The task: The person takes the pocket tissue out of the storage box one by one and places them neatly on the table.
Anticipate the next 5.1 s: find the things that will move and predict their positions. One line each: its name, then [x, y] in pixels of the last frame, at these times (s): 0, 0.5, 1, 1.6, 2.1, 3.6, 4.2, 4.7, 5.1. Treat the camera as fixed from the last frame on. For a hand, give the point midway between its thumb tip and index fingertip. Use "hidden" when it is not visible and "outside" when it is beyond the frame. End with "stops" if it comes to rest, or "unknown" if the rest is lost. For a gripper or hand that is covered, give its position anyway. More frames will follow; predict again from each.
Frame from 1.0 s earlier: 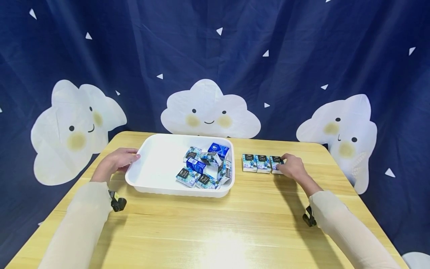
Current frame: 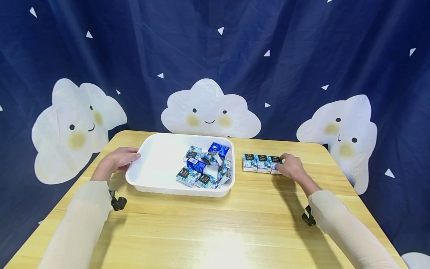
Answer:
light blue floral tissue pack: [213, 159] [213, 159] [213, 159] [213, 159] [213, 159] [210, 159] [209, 155] [206, 165] [207, 173]
right hand: [279, 163] [278, 158] [261, 154] [238, 151] [221, 151] [211, 158] [212, 153] [211, 159] [212, 165]

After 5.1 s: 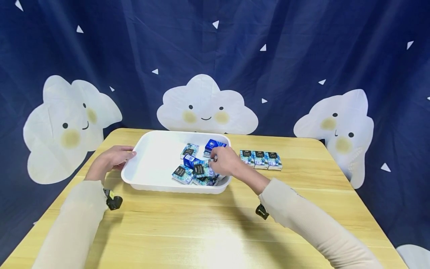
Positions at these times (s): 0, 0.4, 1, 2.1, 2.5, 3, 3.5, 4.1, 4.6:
right hand: [208, 162] [211, 166] [210, 163] [203, 171] stops

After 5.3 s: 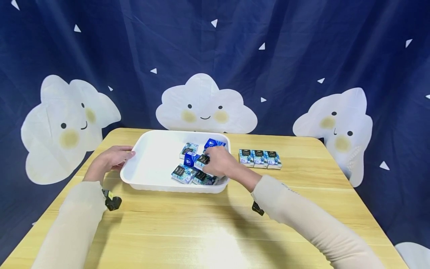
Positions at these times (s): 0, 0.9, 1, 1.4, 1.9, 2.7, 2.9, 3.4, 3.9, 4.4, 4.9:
light blue floral tissue pack: [204, 164] [224, 143] [227, 142] [247, 141] [275, 145] [286, 155] [286, 158] stops
right hand: [204, 161] [224, 142] [228, 141] [248, 140] [276, 144] [288, 155] stops

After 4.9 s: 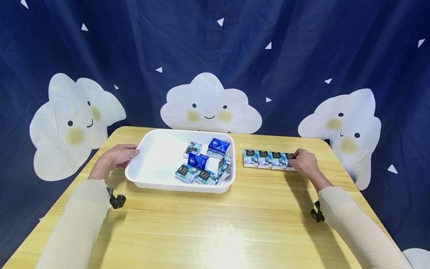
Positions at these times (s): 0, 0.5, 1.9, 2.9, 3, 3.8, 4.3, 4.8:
right hand: [293, 159] [293, 156] [236, 145] [210, 160] [208, 163] [203, 176] stops

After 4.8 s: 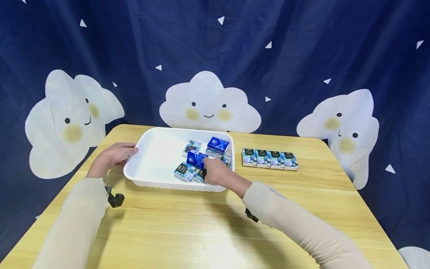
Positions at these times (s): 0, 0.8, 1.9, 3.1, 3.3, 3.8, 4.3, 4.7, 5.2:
light blue floral tissue pack: [203, 176] [206, 168] [231, 152] [281, 149] [289, 151] [302, 152] [306, 158] [305, 162] [306, 163]
right hand: [205, 176] [204, 168] [229, 149] [279, 147] [288, 149] [302, 150] [306, 156] [306, 160] [307, 160]

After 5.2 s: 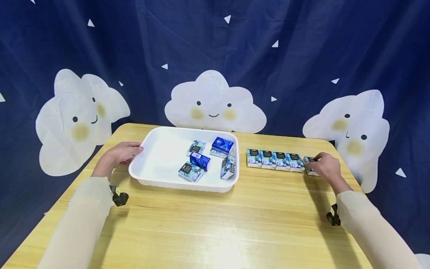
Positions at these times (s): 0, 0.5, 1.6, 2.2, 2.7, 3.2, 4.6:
right hand: [313, 162] [317, 167] [312, 162] [311, 163] [311, 163] [313, 156] [247, 146]

